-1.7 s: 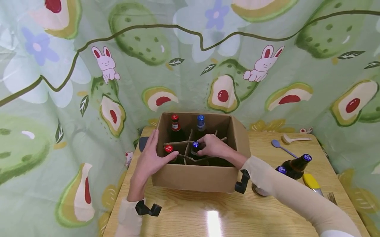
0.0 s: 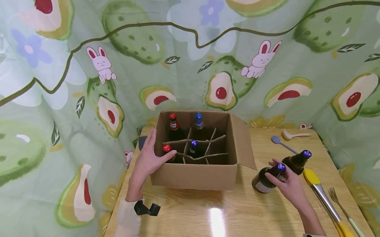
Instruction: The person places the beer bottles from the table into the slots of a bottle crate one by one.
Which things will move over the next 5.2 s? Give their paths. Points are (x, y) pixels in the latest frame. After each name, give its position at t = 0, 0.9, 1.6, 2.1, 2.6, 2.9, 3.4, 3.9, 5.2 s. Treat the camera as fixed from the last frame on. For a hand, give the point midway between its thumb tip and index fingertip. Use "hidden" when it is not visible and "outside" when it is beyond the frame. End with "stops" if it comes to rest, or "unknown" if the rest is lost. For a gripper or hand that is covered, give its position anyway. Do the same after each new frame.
dark beer bottle with blue cap: (268, 179) (267, 180) (283, 173) (301, 149) (269, 126) (246, 128) (221, 135) (218, 137) (214, 142)
right hand: (268, 165) (265, 175) (281, 165) (300, 140) (269, 118) (245, 123) (220, 132) (218, 137) (211, 138)

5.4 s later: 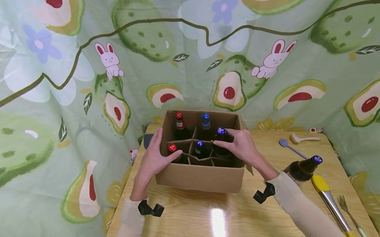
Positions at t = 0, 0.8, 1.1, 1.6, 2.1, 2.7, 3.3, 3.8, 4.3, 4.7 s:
right hand: (219, 140) (221, 143) (222, 145) (222, 147) (223, 147) (220, 137) (258, 130) (313, 144) (301, 160) (304, 159)

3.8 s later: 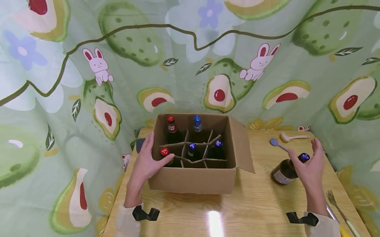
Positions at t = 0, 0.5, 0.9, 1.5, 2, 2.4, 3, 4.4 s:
dark beer bottle with blue cap: (288, 170) (288, 170) (288, 171) (284, 168) (288, 149) (284, 134) (229, 130) (213, 160)
right hand: (300, 143) (290, 158) (293, 156) (292, 155) (301, 130) (300, 106) (233, 103) (214, 159)

